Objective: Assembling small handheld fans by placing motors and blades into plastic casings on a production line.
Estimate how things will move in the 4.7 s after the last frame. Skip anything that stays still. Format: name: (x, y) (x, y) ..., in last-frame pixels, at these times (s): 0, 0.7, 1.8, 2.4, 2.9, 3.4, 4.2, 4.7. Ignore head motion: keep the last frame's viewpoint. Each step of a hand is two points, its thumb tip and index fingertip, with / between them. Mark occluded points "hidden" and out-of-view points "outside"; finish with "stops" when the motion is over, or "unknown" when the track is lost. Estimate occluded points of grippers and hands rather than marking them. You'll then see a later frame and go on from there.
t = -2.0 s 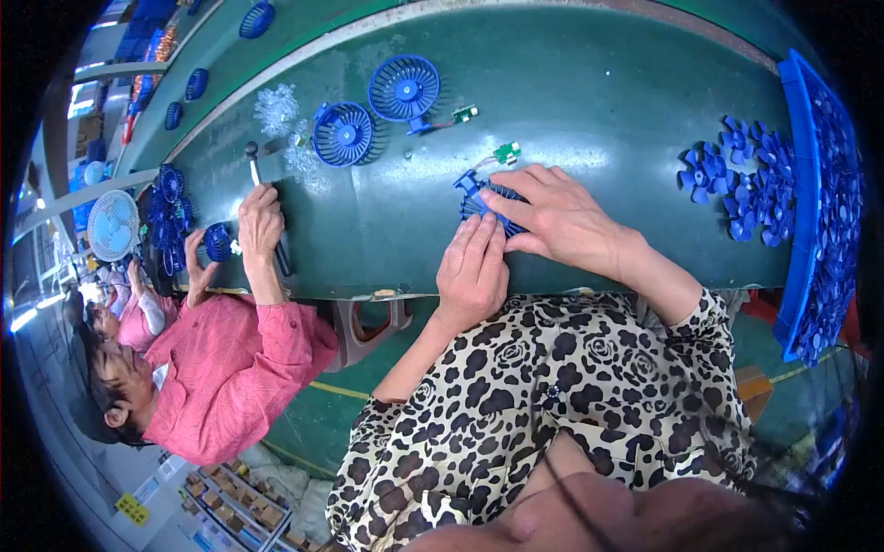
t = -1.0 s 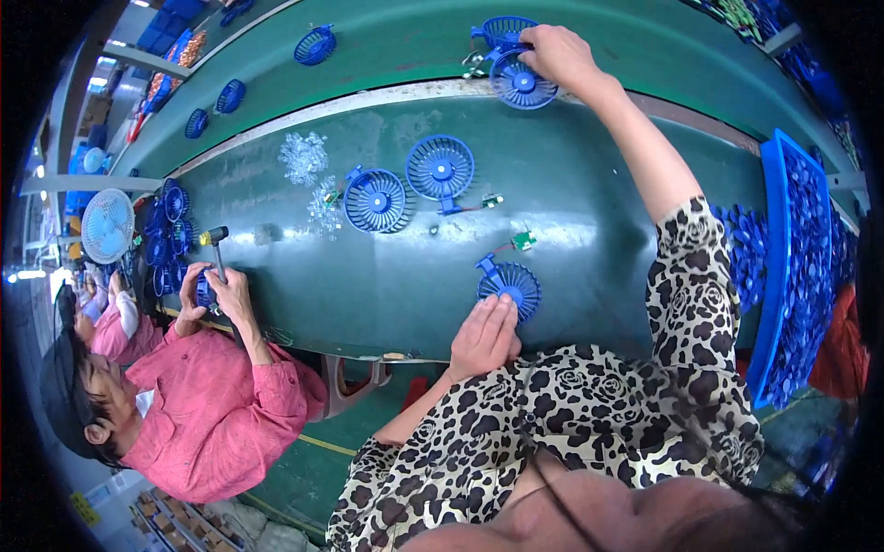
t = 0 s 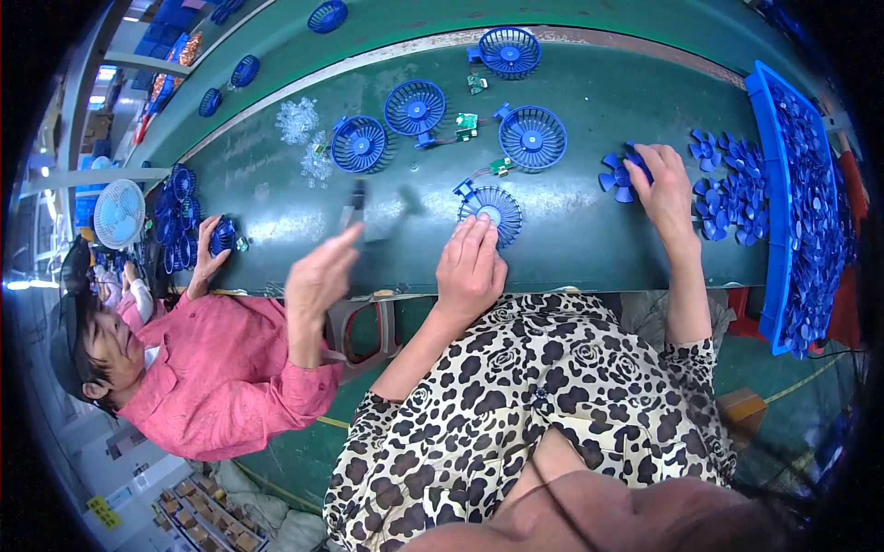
blue fan casing with motor: (532, 138) (532, 138) (545, 132) (539, 178) (568, 124) (683, 28) stops
blue fan casing with motor: (508, 52) (508, 52) (508, 52) (508, 52) (508, 52) (519, 56) (539, 146) (561, 155)
blue fan blade: (620, 177) (600, 198) (622, 171) (540, 172) (564, 122) (683, 27) stops
blue fan blade: (637, 156) (626, 160) (626, 160) (626, 160) (626, 160) (624, 164) (626, 171) (565, 159)
left hand: (490, 253)/(492, 226) (488, 252)/(493, 225) (531, 100)/(541, 116) (539, 170)/(534, 153) (540, 113)/(525, 98) (492, 43)/(481, 42) (528, 139)/(527, 134) (549, 139)/(563, 152)
right hand: (636, 168)/(640, 149) (615, 189)/(614, 176) (631, 180)/(645, 152) (567, 198)/(586, 157) (583, 123)/(591, 124) (620, 180)/(628, 165) (630, 188)/(635, 172) (562, 179)/(575, 157)

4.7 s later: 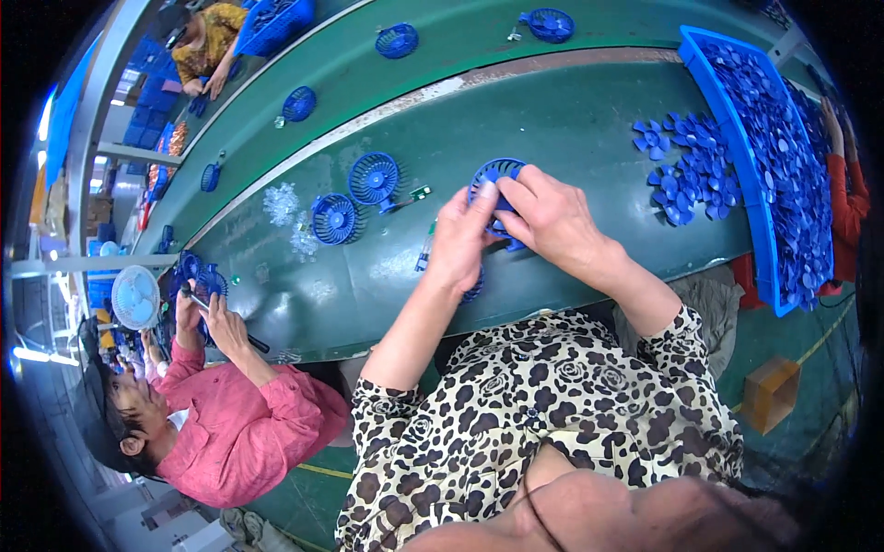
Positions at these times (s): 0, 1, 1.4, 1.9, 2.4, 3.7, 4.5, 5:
blue fan casing with motor: (500, 193) (541, 17) stops
blue fan casing with motor: (396, 41) (413, 36) (491, 95) (505, 175) stops
blue fan casing with motor: (298, 103) (298, 103) (298, 103) (298, 103) (343, 83) (457, 202) (493, 200) (488, 212)
blue fan blade: (503, 196) (541, 16) (541, 16) (541, 16) (541, 16) (541, 16) hidden hidden
blue fan blade: hidden hidden hidden (660, 102) (675, 126) (666, 98) (497, 206) (490, 209)
left hand: (484, 182)/(502, 189) (414, 62)/(412, 47) (484, 128)/(478, 120) (421, 141)/(416, 137) (332, 81)/(331, 70) (444, 196)/(443, 195) (469, 188)/(491, 191) (480, 204)/(477, 196)
right hand: (504, 215)/(510, 192) (608, 140)/(619, 112) (640, 157)/(656, 137) (666, 97)/(672, 91) (693, 133)/(682, 110) (677, 105)/(688, 94) (513, 221)/(519, 202) (514, 213)/(506, 168)

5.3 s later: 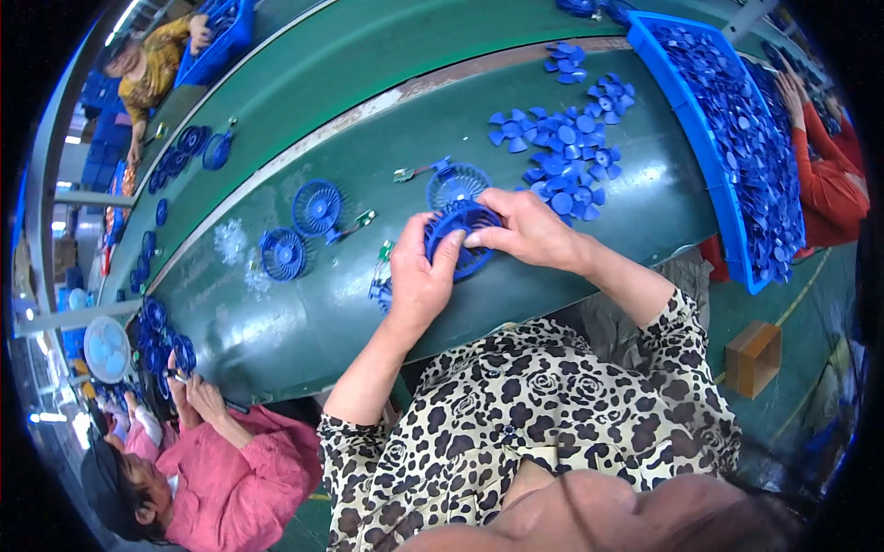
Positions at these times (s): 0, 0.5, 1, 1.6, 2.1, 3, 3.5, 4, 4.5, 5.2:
blue fan casing with motor: (457, 188) (462, 201) (411, 156) (435, 218) (433, 236) (436, 243) (396, 79) (407, 35) stops
blue fan casing with motor: (463, 237) (443, 29) hidden hidden hidden hidden hidden hidden hidden hidden
blue fan casing with motor: (217, 150) (217, 150) (217, 150) (217, 150) (217, 150) (217, 150) (217, 150) (287, 108) (389, 193) (435, 253)
blue fan blade: (463, 236) (443, 27) hidden hidden hidden hidden hidden hidden hidden hidden
blue fan blade: (565, 62) (556, 62) (554, 56) (431, 221) (431, 234) (434, 241) (396, 77) (407, 34) stops
blue fan blade: hidden hidden hidden (569, 74) (569, 74) (569, 74) (569, 74) (573, 90) (430, 189) (441, 248)
left hand: (459, 233)/(443, 224) (471, 188)/(476, 157) (399, 148)/(410, 156) (435, 209)/(432, 197) (437, 230)/(430, 213) (436, 244)/(420, 226) (302, 124)/(292, 126) (280, 110)/(284, 117) (370, 177)/(394, 179) (445, 247)/(430, 226)
right hand: (476, 240)/(481, 221) (554, 56)/(565, 49) (558, 61)/(565, 48) (450, 227)/(448, 206) (466, 235)/(458, 189) (457, 249)/(454, 213) (449, 98)/(452, 84) (588, 96)/(578, 80) (452, 199)/(450, 165) (452, 256)/(456, 223)

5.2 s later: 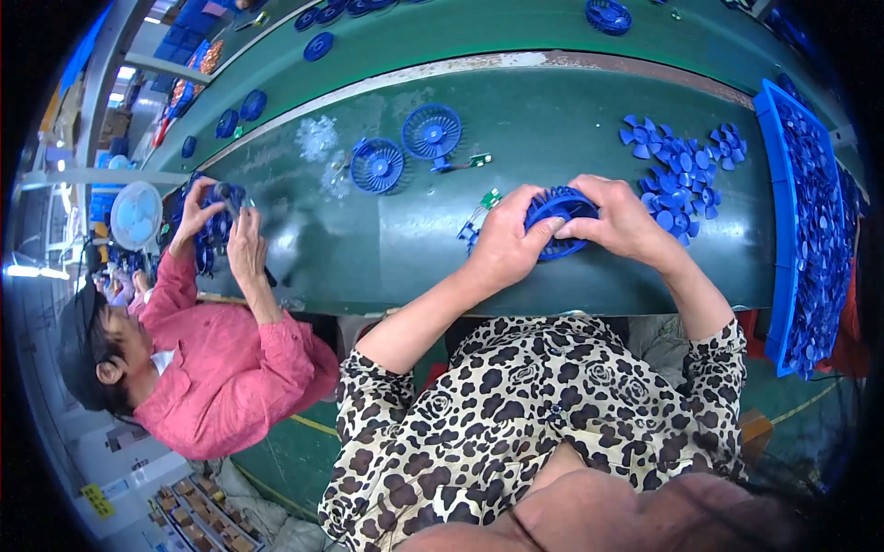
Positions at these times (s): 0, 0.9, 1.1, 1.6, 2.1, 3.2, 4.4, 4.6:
blue fan casing with motor: (559, 221) (603, 20) (603, 20) (603, 20) hidden hidden hidden hidden
blue fan casing with motor: (431, 132) (473, 118) (484, 153) (501, 196) (500, 175) (543, 216) (686, 46) (686, 46)
blue fan casing with motor: (376, 164) (376, 164) (376, 164) (376, 164) (376, 164) (376, 164) (504, 153) (536, 168)
blue fan blade: (559, 218) (604, 19) (604, 19) (604, 19) hidden hidden hidden hidden
blue fan blade: (639, 135) (616, 131) (600, 143) (600, 143) (581, 156) (541, 214) (686, 45) (686, 45)
blue fan blade: hidden hidden hidden hidden hidden hidden (693, 132) (582, 172)
left hand: (552, 218)/(542, 194) (462, 108)/(463, 111) (472, 151)/(482, 147) (492, 193)/(495, 186) (493, 173)/(500, 163) (539, 214)/(528, 198) (470, 138)/(492, 150) (497, 146)/(520, 159)
right hand: (557, 230)/(568, 200) (618, 142)/(616, 136) (631, 152)/(625, 139) (622, 66)/(619, 62) (593, 174)/(588, 151) (545, 224)/(548, 197) (684, 148)/(695, 127) (585, 190)/(597, 161)

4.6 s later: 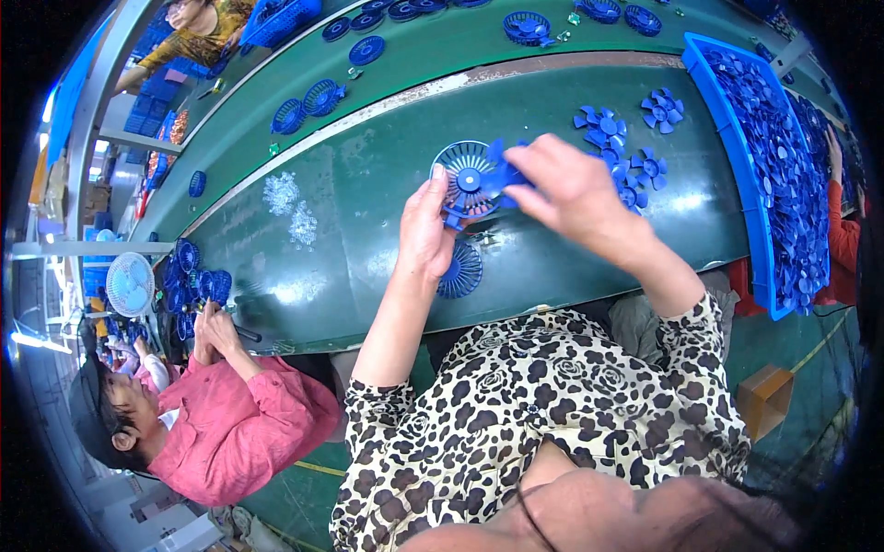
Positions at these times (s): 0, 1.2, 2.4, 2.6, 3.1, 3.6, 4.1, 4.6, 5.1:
blue fan casing with motor: (468, 179) (460, 179) (460, 101) (541, 11) stops
blue fan casing with motor: (322, 97) (322, 97) (322, 97) (322, 97) (425, 75) (444, 139) (477, 193) (464, 211) (499, 46)
blue fan casing with motor: (289, 116) (289, 116) (289, 116) (289, 116) (397, 86) (382, 179) stops
blue fan blade: (500, 172) (442, 170) (459, 97) (541, 10) stops
blue fan blade: hidden hidden hidden hidden (606, 140) (569, 165) (483, 191) (482, 212) (492, 58)
left hand: (433, 168)/(457, 175) (366, 217)/(369, 206) (429, 129)/(413, 117) (369, 113)/(366, 82) (386, 124)/(388, 116) (432, 130)/(422, 121) (454, 165)/(473, 179) (482, 215)/(471, 196) (395, 147)/(380, 126)
right hand: (517, 189)/(520, 159) (485, 191)/(496, 185) (496, 112)/(500, 116) (561, 74)/(566, 65) (608, 148)/(610, 127) (566, 177)/(575, 153) (498, 216)/(501, 191) (501, 223)/(497, 180) (517, 76)/(526, 75)

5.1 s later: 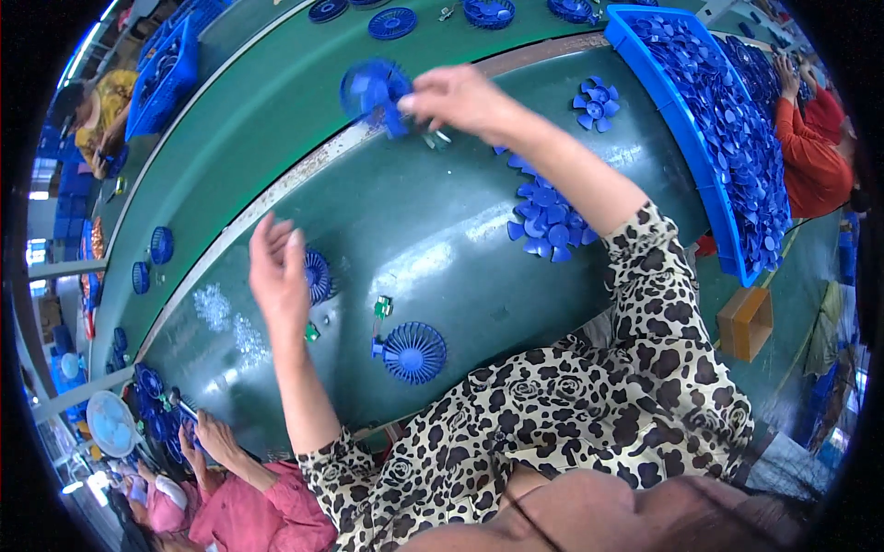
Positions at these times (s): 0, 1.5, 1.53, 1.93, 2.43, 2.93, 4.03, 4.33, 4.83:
blue fan casing with motor: (376, 94) outside outside outside outside outside hidden hidden hidden
blue fan casing with motor: (312, 277) (411, 289) (414, 286) (411, 270) (417, 283) (392, 313) (396, 36) stops
blue fan casing with motor: (162, 244) (162, 244) (162, 244) (162, 244) (162, 244) (162, 244) (278, 235) (304, 241) (314, 318)
blue fan blade: (376, 92) outside outside hidden hidden hidden hidden hidden hidden
blue fan blade: hidden (570, 137) (571, 131) (416, 266) (418, 272) (391, 306) (395, 34) stops
blue fan blade: hidden hidden hidden hidden hidden hidden (476, 158) (450, 213) (451, 238)
left hand: (297, 240)/(274, 218) (403, 285)/(402, 264) (409, 276)/(408, 257) (369, 268)/(404, 256) (412, 285)/(408, 265) (386, 310)/(375, 291) (326, 222)/(316, 217) (296, 229)/(285, 228) (296, 276)/(315, 270)
right hand: (408, 112)/(419, 103) (584, 148)/(581, 141) (585, 146)/(586, 140) (444, 293)/(431, 268) (430, 300)/(415, 286) (400, 316)/(404, 280) (475, 127)/(464, 115) (460, 202)/(446, 184) (470, 242)/(451, 225)

